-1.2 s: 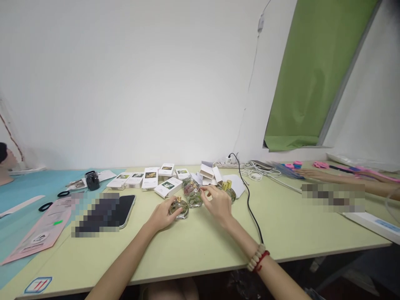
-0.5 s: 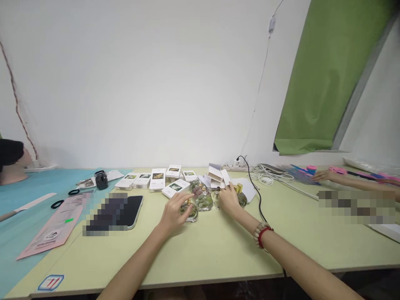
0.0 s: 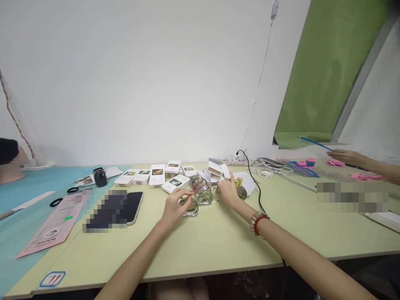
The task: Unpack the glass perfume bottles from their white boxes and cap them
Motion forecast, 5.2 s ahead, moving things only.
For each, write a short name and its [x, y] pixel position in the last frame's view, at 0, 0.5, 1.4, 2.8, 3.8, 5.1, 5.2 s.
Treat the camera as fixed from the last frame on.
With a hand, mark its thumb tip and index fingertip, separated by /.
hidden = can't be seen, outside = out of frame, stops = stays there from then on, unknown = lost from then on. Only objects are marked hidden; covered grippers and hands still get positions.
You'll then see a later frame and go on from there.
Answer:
round glass perfume bottle with green pattern: [190, 206] [189, 206] [192, 207] [240, 206] [235, 193] [237, 196] [237, 196]
gold perfume cap: hidden [194, 182] [190, 193] [242, 198] [227, 187] [231, 189] [231, 189]
left hand: [190, 198]/[194, 196] [194, 200]/[191, 189] [191, 200]/[190, 195] [179, 196]/[186, 201] [181, 196]/[185, 203] [198, 214]/[198, 195] [198, 213]/[197, 193]
right hand: [223, 186]/[220, 190] [200, 179]/[194, 175] [191, 191]/[185, 187] [236, 209]/[239, 194] [227, 195]/[236, 182] [214, 207]/[211, 190] [214, 208]/[210, 191]

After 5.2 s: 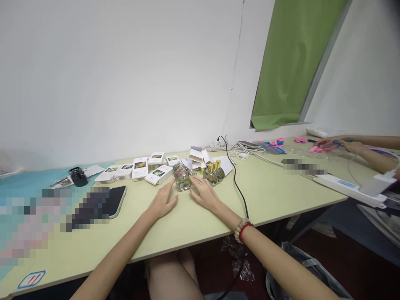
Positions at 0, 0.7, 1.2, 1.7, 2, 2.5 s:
round glass perfume bottle with green pattern: [183, 182] [174, 190] [176, 195] stops
left hand: [177, 197]/[176, 180] [174, 193]/[173, 189] [178, 197]/[177, 194] [180, 200]/[180, 192] stops
right hand: [192, 191]/[189, 177] [200, 187]/[197, 181] [191, 185]/[188, 181] [181, 188]/[177, 183] stops

